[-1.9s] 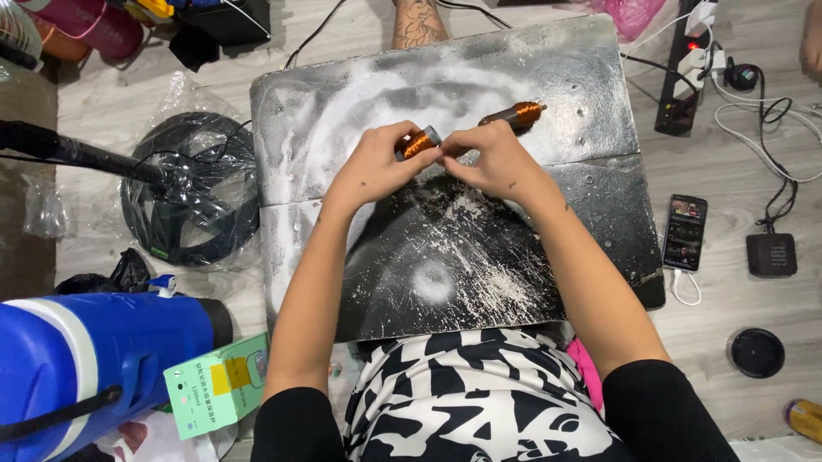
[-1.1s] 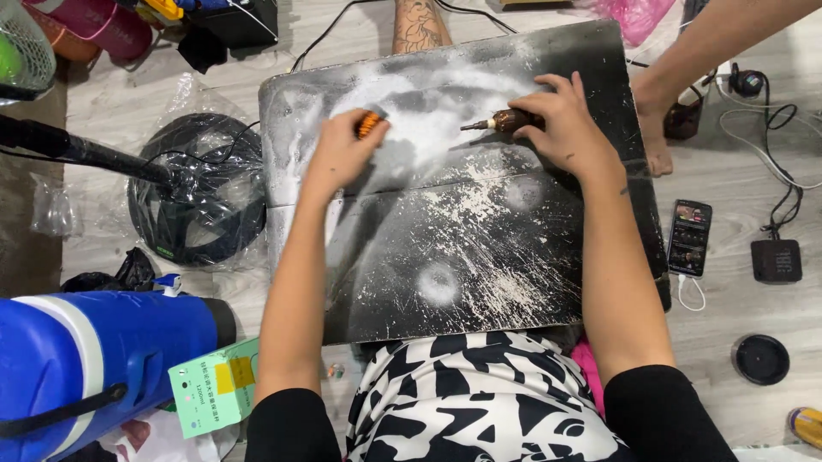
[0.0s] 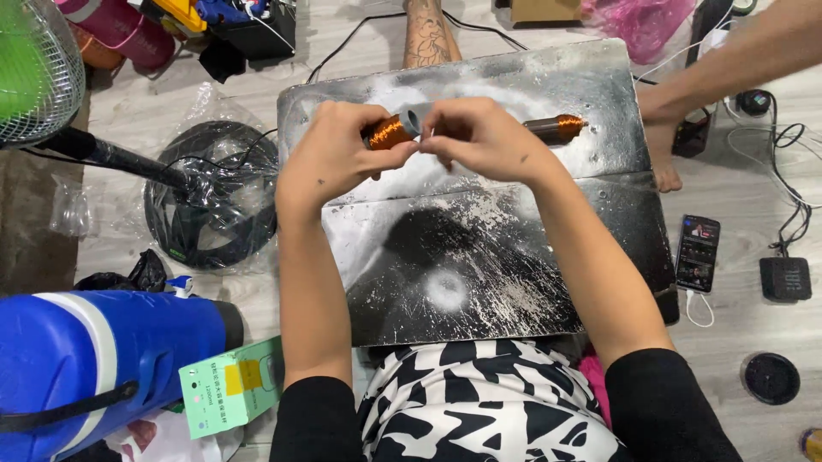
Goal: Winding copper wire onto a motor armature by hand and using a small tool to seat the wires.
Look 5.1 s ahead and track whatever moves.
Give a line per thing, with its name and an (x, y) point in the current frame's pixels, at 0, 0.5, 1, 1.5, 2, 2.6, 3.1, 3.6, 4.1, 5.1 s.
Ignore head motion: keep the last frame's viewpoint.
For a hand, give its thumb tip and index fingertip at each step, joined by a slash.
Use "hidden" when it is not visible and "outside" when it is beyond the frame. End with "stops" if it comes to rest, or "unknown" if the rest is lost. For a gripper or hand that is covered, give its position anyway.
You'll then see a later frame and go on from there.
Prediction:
gray spool of copper wire: (384, 133) (427, 170) (397, 134) (426, 162) (413, 148) (422, 139) (415, 156) (420, 152) (404, 145) (425, 216)
left hand: (407, 149)/(395, 147) (429, 187)/(423, 182) (412, 153)/(399, 153) (428, 182)/(424, 181) (433, 168)/(421, 164) (433, 159)/(424, 158) (432, 172)/(425, 166) (431, 174)/(421, 172) (428, 161)/(416, 166) (439, 237)/(430, 223)
right hand: (427, 144)/(425, 145) (449, 138)/(451, 140) (438, 141)/(431, 141) (443, 143)/(443, 143) (446, 147)/(436, 147) (453, 156)/(451, 153) (448, 140)/(436, 139) (450, 153)/(445, 153) (438, 150)/(422, 147) (453, 179)/(445, 180)

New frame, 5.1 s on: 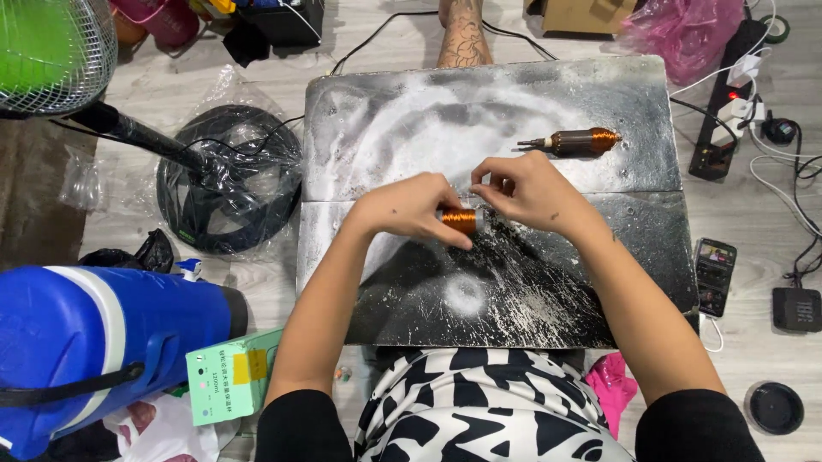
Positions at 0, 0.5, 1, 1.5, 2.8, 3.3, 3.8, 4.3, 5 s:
gray spool of copper wire: (453, 219) (442, 186) (459, 222) (455, 229) (460, 237) (444, 207) (439, 197) stops
left hand: (467, 241)/(456, 226) (456, 211)/(441, 200) (462, 240)/(453, 229) (467, 254)/(454, 236) (481, 242)/(483, 245) (475, 186)/(476, 197) (455, 159)/(463, 173) (448, 152)/(455, 165) (454, 157)/(461, 167)
right hand: (484, 184)/(476, 184) (477, 210)/(473, 207) (479, 211)/(475, 208) (480, 209)/(469, 203) (481, 196)/(475, 193) (483, 192)/(479, 188) (503, 165)/(503, 134) (501, 165)/(505, 141) (498, 164)/(494, 159)

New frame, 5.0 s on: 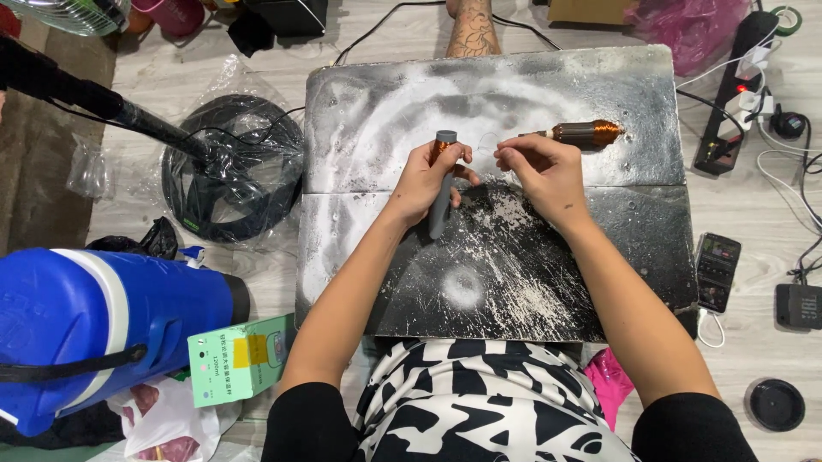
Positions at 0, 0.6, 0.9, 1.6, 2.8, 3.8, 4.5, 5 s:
gray spool of copper wire: (441, 184) (449, 188) (457, 190) (443, 184) (437, 180) stops
left hand: (458, 144)/(465, 154) (475, 154)/(483, 161) (487, 168)/(493, 174) (465, 150)/(476, 155) (455, 140)/(464, 147) (442, 135)/(450, 145) stops
right hand: (504, 151)/(499, 146) (494, 153)/(502, 135) (499, 147)/(507, 142) (488, 159)/(500, 130) (504, 145)/(506, 127) (532, 146)/(528, 120) (505, 154)/(504, 145) (486, 180)/(486, 176)

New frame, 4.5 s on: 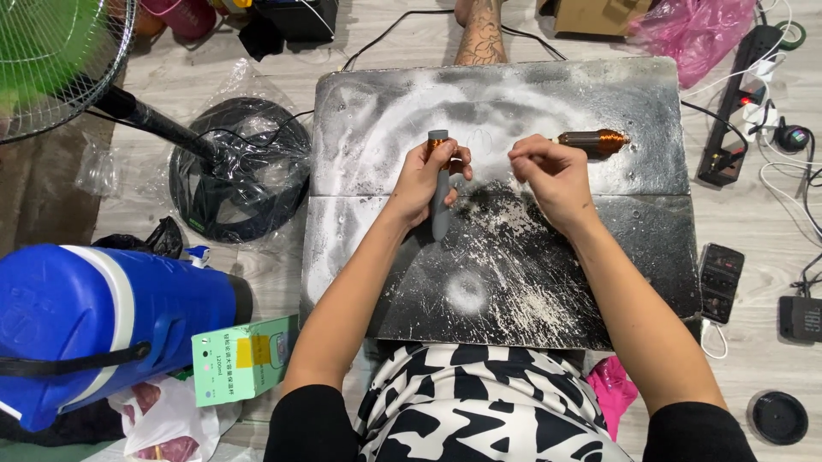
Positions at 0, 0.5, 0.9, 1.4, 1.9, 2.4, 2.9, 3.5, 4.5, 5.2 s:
gray spool of copper wire: (439, 182) (439, 181) (443, 192) (440, 189) (401, 166) (399, 166) (422, 181) (446, 194) (456, 177) (443, 169)
left hand: (450, 140)/(456, 149) (451, 138)/(459, 148) (469, 158)/(472, 168) (464, 158)/(466, 168) (405, 119)/(411, 127) (403, 119)/(408, 126) (444, 151)/(444, 159) (476, 186)/(476, 179) (472, 168)/(483, 158) (466, 167)/(464, 159)
right hand: (511, 161)/(510, 152) (492, 186)/(492, 183) (496, 173)/(495, 166) (515, 159)/(515, 157) (515, 157)/(514, 157) (521, 149)/(524, 152) (503, 176)/(502, 148) (489, 187)/(490, 180) (493, 175)/(498, 174) (492, 183)/(493, 174)

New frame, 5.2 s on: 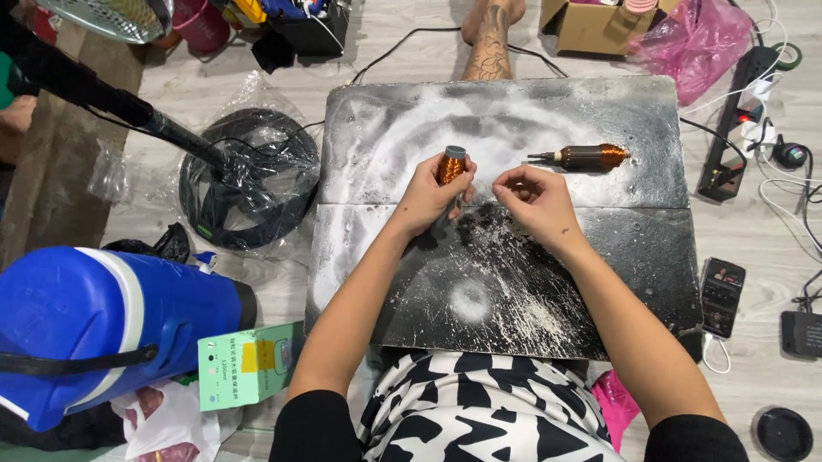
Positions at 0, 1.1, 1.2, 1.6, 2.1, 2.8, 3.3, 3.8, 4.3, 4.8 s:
gray spool of copper wire: (450, 178) (444, 176) (442, 173) (457, 183) (461, 186) (434, 170) (450, 180) stops
left hand: (471, 176)/(469, 169) (465, 176)/(463, 167) (465, 172)/(461, 163) (474, 187)/(475, 179) (480, 191)/(482, 184) (454, 173)/(451, 163) (469, 183)/(470, 176) (473, 191)/(471, 182) (477, 196)/(475, 188) (470, 194)/(469, 187)
right hand: (496, 192)/(497, 183) (490, 201)/(494, 199) (497, 195)/(504, 193) (492, 199)/(493, 186) (494, 205)/(488, 182) (500, 210)/(486, 179) (484, 208)/(475, 174) (486, 200)/(478, 181) (492, 204)/(477, 180) (492, 209)/(471, 185)

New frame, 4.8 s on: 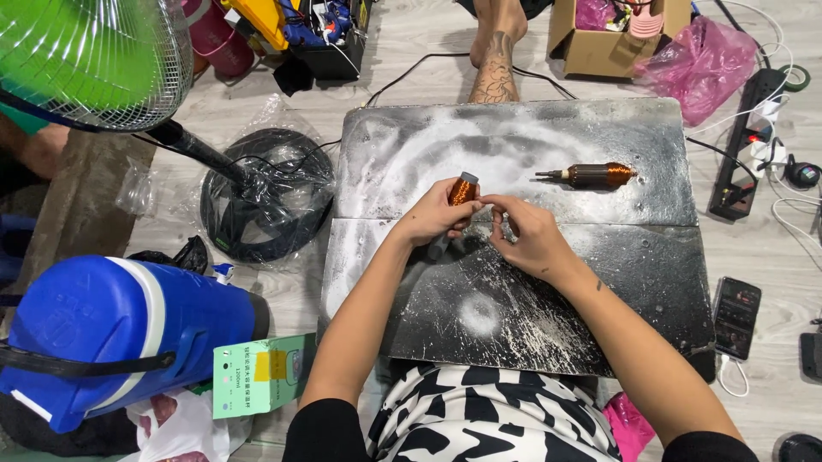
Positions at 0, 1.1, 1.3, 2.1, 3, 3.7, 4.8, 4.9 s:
left hand: (479, 207)/(479, 200) (480, 207)/(478, 198) (486, 213)/(486, 206) (482, 209)/(480, 201) (482, 204)/(484, 200) (488, 204)/(482, 195) (490, 200)/(493, 187) (488, 207)/(491, 187)
right hand: (500, 222)/(480, 198) (497, 223)/(498, 219) (494, 222)/(490, 217) (491, 222)/(490, 210) (499, 215)/(496, 214) stops

